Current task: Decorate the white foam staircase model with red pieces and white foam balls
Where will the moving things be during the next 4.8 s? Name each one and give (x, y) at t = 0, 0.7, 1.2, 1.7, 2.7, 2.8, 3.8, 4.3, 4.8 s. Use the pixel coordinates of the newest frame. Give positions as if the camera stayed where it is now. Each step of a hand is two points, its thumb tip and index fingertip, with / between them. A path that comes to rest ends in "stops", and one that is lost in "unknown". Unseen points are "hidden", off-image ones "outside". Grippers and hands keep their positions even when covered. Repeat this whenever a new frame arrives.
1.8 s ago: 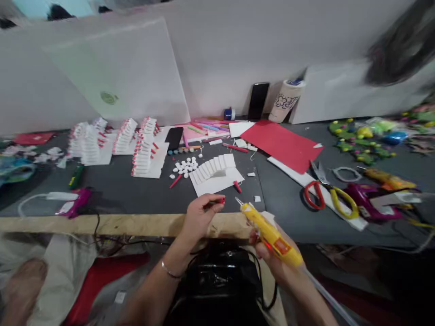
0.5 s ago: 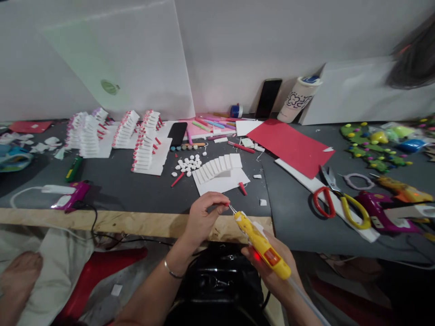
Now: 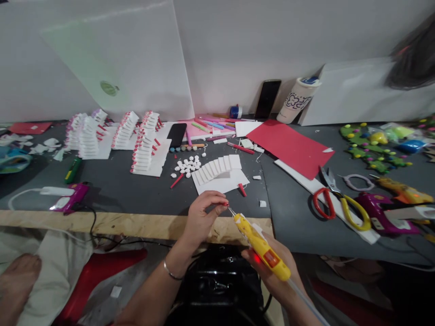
yellow hot glue gun: (262, 246) (267, 247) (263, 245) (262, 246) (274, 214) (275, 212) (285, 175) stops
small red stick piece: (224, 205) (222, 194) (225, 195) (225, 195) (225, 194) (225, 193) (238, 185) (254, 168) (248, 168)
left hand: (226, 205)/(228, 204) (222, 191)/(221, 195) (224, 194)/(223, 198) (225, 193)/(224, 197) (224, 192)/(223, 196) (223, 191)/(222, 196) (239, 187)/(236, 187) (228, 174)/(226, 151) (226, 169)/(226, 149)
right hand: (242, 249)/(252, 259) (245, 252)/(246, 252) (241, 246)/(251, 254) (242, 243)/(251, 253) unknown

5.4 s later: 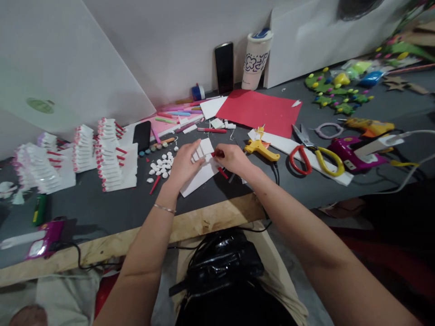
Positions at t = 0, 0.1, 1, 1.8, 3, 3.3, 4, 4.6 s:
small red stick piece: (223, 173) (223, 173) (223, 173) (223, 173) (217, 173) (213, 185) (212, 182) (212, 160)
left hand: (203, 160)/(201, 141) (203, 160)/(202, 141) (203, 160)/(203, 144) (205, 159)/(203, 144) (200, 178)/(198, 170) (209, 188)/(210, 187) (209, 185)/(212, 191) (200, 165)/(192, 148)
right hand: (216, 159)/(214, 158) (216, 159)/(214, 158) (215, 158)/(213, 157) (210, 151)/(217, 150) (218, 175)/(219, 175) (213, 185)/(212, 188) (211, 184)/(212, 183) (212, 163)/(209, 163)

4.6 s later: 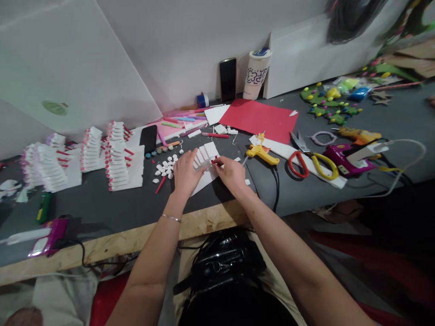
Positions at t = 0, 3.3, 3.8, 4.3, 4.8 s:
scissors with red and yellow handles: (307, 157) (311, 150) (289, 176) (290, 182) (289, 184)
small red stick piece: (216, 162) (202, 193) (205, 167) stops
left hand: (204, 167)/(198, 150) (210, 196)/(204, 197) (209, 170)/(208, 168) (208, 168)/(204, 166) (212, 168)/(210, 168)
right hand: (216, 165)/(213, 165) (306, 156)/(306, 149) (279, 186)/(280, 169) (278, 193)/(276, 177) (278, 197)/(275, 181)

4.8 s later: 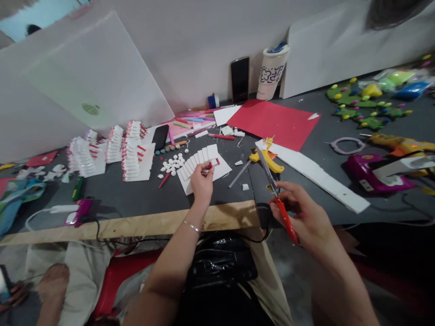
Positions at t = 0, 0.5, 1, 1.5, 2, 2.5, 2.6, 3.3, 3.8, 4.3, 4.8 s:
scissors with red and yellow handles: (276, 195) (274, 200) (272, 200) (272, 200) (248, 213) (238, 217) (237, 218) (238, 219) (239, 220) (237, 221) (239, 225)
small red stick piece: (207, 168) (208, 167) (206, 167) (207, 167) (206, 187) (204, 195) (205, 196) (206, 197) (203, 196) (209, 201) (213, 204)
left hand: (212, 169)/(210, 168) (209, 170)/(205, 167) (208, 169)/(195, 156) (208, 169)/(197, 158) (210, 192)/(208, 188) (205, 203)/(203, 198) (205, 204)/(205, 199) (211, 209)/(211, 205) (207, 199)/(204, 198) (210, 206)/(205, 204) (214, 210)/(208, 207)
right hand: (270, 207)/(270, 189) (270, 212)/(267, 193) (271, 214)/(265, 196) (266, 212)/(266, 193) (238, 225)/(242, 206) (232, 231)/(234, 210) (230, 232)/(232, 212) (229, 232)/(231, 213) (231, 236)/(235, 212) (226, 238)/(231, 215) (225, 240)/(232, 221)

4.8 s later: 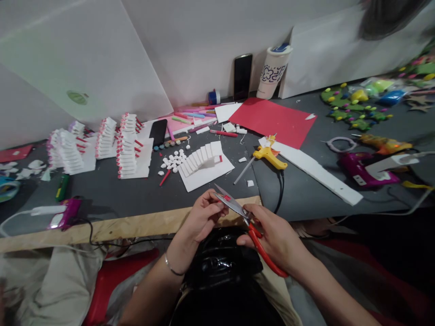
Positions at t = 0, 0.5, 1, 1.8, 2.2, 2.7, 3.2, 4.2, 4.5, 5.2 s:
scissors with red and yellow handles: (249, 220) (251, 221) (272, 194) (276, 159) stops
small red stick piece: (224, 199) (229, 202) (224, 198) (210, 179) (218, 173) (219, 162) (218, 161) (216, 162) (216, 162) (220, 163)
left hand: (226, 205)/(218, 203) (232, 210)/(223, 206) (228, 202)/(222, 201) (215, 182)/(215, 181) (216, 177)/(214, 172) (204, 165)/(204, 149) stops
right hand: (235, 236)/(240, 216) (236, 234)/(240, 217) (257, 199)/(262, 186) (223, 185)/(216, 182) (219, 177)/(215, 176) (218, 165)/(216, 165) (218, 163)/(216, 163) (216, 163)/(213, 162) (216, 163)/(213, 162) (227, 165)/(222, 165)

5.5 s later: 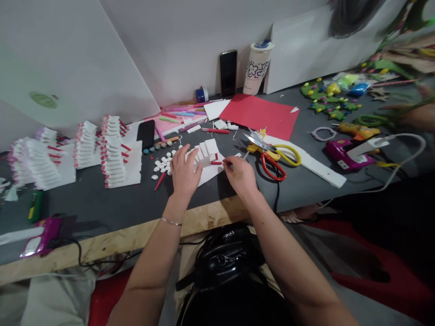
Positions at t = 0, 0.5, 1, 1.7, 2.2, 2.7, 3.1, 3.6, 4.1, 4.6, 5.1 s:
yellow hot glue gun: (260, 149) (260, 149) (260, 149) (260, 149) (260, 147) (322, 117) (267, 171) (247, 183) (245, 184) (246, 183) (250, 174)
scissors with red and yellow handles: (271, 153) (271, 153) (266, 152) (234, 127) (231, 133) stops
small red stick piece: (217, 163) (217, 167) (218, 171) (225, 183) (223, 181) (216, 177) (207, 176) (210, 173) (210, 174) (210, 174) (203, 172)
left hand: (199, 163)/(198, 151) (213, 170)/(217, 166) (217, 172)/(218, 173) (223, 185)/(227, 184) (222, 182)/(227, 182) (218, 178)/(219, 178) (213, 174)/(212, 174) (213, 174)/(212, 173) (212, 173)/(212, 173) (212, 173)/(213, 172) (208, 172)/(207, 171)
right hand: (227, 165)/(222, 164) (288, 156)/(284, 156) (270, 162)/(273, 150) (233, 130)/(237, 125) (262, 158)/(267, 149) (289, 138)/(288, 133) (247, 182)/(247, 181) (232, 192)/(233, 193) (229, 193)/(230, 193) (230, 192)/(230, 192) (239, 182)/(241, 192)

